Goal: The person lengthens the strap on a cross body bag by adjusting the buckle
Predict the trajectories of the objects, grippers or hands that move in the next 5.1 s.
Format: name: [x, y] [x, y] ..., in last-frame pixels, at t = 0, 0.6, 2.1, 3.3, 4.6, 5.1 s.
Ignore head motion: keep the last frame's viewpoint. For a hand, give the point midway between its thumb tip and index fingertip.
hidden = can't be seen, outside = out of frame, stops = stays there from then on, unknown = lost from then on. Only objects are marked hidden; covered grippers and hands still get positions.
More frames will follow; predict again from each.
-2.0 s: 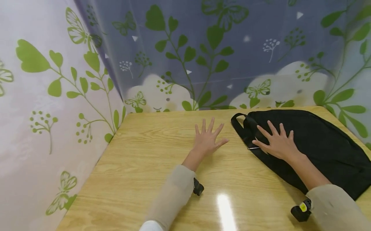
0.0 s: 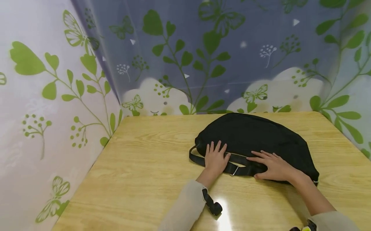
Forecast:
black crossbody bag: [254, 142] [238, 142] [214, 136] [213, 136] [211, 135] [210, 135]
left hand: [227, 147] [216, 153] [195, 149] [255, 154] [252, 152] [251, 152]
right hand: [246, 164] [242, 160] [225, 150] [260, 154] [257, 148] [256, 148]

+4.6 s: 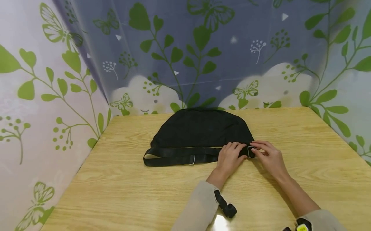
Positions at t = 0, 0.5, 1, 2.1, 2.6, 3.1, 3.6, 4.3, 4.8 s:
left hand: [243, 149] [243, 149] [240, 148] [236, 143] [236, 143] [237, 144] [235, 143] [236, 143] [238, 144]

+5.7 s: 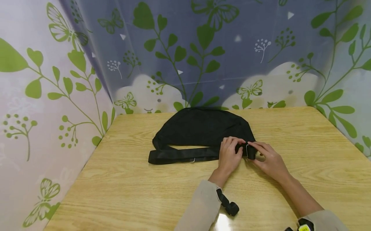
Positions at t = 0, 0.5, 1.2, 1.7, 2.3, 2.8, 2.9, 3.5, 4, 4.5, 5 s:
left hand: [241, 143] [244, 149] [247, 151] [246, 151] [246, 150] [246, 150] [245, 150] [246, 150] [241, 147] [243, 146] [239, 144]
right hand: [245, 149] [249, 148] [250, 148] [249, 149] [250, 147] [253, 146] [251, 146] [252, 146] [248, 147] [247, 150] [245, 149]

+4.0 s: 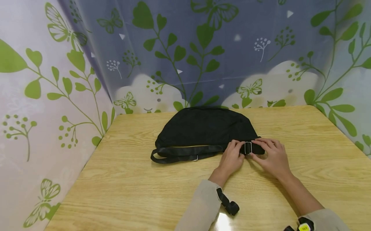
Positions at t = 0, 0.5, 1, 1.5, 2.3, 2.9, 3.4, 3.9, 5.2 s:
left hand: [241, 146] [243, 145] [239, 144] [240, 142] [240, 142] [238, 142] [239, 141] [239, 143] [248, 150]

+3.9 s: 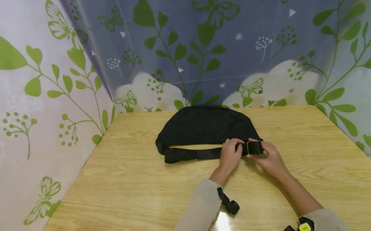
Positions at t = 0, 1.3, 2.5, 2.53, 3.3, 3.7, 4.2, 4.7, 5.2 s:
left hand: [240, 142] [249, 150] [247, 151] [247, 150] [246, 150] [246, 151] [246, 151] [248, 150] [245, 148]
right hand: [246, 148] [250, 147] [249, 147] [249, 147] [248, 148] [251, 147] [254, 147] [256, 145] [248, 147]

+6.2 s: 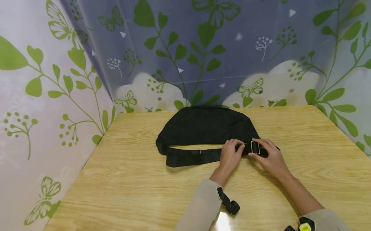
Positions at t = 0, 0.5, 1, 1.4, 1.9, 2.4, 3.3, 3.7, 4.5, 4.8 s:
left hand: [242, 143] [242, 143] [244, 143] [242, 143] [241, 142] [242, 143] [241, 143] [242, 145] [249, 150] [249, 150]

